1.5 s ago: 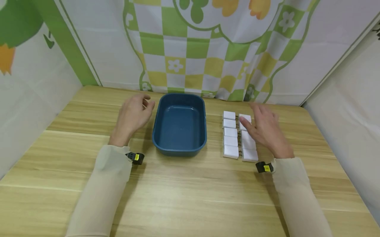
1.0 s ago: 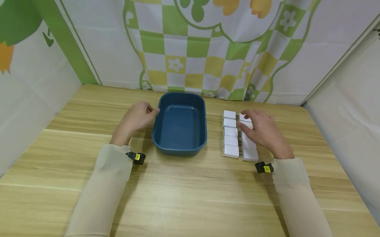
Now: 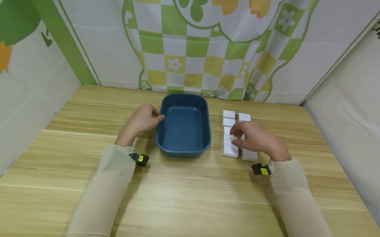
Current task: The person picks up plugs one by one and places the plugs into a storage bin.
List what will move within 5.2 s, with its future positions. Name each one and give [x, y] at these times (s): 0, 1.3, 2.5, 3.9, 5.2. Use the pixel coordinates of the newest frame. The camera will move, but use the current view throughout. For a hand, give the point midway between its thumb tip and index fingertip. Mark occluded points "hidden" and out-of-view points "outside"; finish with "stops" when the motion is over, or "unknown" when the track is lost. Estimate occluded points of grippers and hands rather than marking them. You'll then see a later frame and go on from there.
blue plastic storage bin: [184, 126] [192, 129] stops
white charger plug: [230, 151] [230, 151] [230, 154] [234, 146] [225, 132]
left hand: [158, 119] [164, 124] stops
right hand: [226, 139] [224, 149] [228, 157] [231, 148] [221, 133]

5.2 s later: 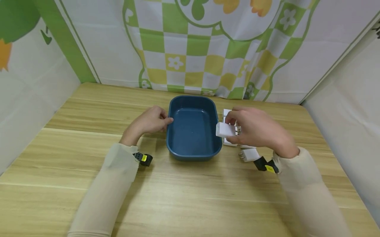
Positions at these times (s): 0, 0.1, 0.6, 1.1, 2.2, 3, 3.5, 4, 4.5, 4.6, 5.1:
white charger plug: [226, 130] [223, 130] [206, 129] [193, 133] [181, 142] [179, 147] stops
right hand: [222, 132] [219, 132] [203, 131] [191, 134] [178, 144] [177, 148] [178, 148] [178, 149] [178, 148] [178, 148] [181, 142]

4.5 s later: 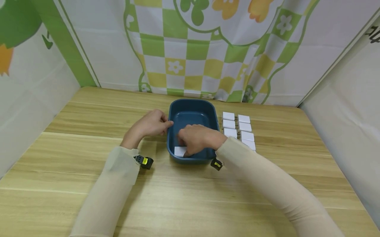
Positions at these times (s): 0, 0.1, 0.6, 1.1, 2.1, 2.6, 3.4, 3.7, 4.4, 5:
right hand: [179, 151] [179, 151] [181, 145] [194, 138] [221, 134] [223, 139] [222, 142] stops

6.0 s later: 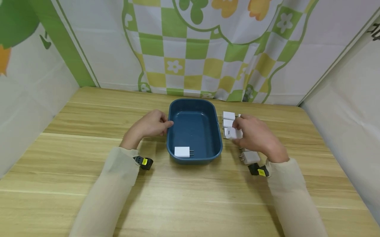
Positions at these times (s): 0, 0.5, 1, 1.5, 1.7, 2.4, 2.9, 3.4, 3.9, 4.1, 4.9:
white charger plug: [235, 134] [231, 133] [226, 130] [215, 129] [212, 129] [204, 131] [199, 132] [195, 133] [193, 133] [191, 135] [186, 136]
right hand: [228, 134] [225, 134] [219, 132] [209, 130] [205, 131] [198, 132] [190, 132] [188, 134] [186, 134] [185, 135] [180, 136]

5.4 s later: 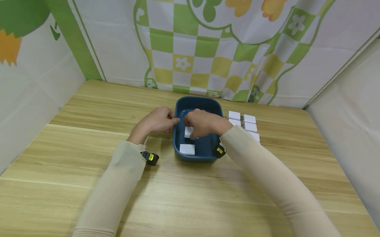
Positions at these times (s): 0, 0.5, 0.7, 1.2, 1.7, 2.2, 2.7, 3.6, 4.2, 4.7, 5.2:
white charger plug: [190, 132] [189, 132] [189, 132] [189, 133] [190, 134] [189, 136] [188, 139] stops
right hand: [183, 132] [182, 132] [181, 132] [182, 134] [181, 131] [180, 131] [181, 136] [180, 136] [188, 130] [199, 130] [215, 131]

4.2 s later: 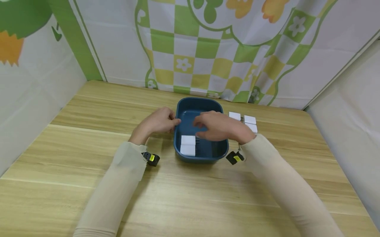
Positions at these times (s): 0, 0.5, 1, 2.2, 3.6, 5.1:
right hand: [189, 130] [199, 131] [215, 132] [240, 141] [245, 159] [244, 159]

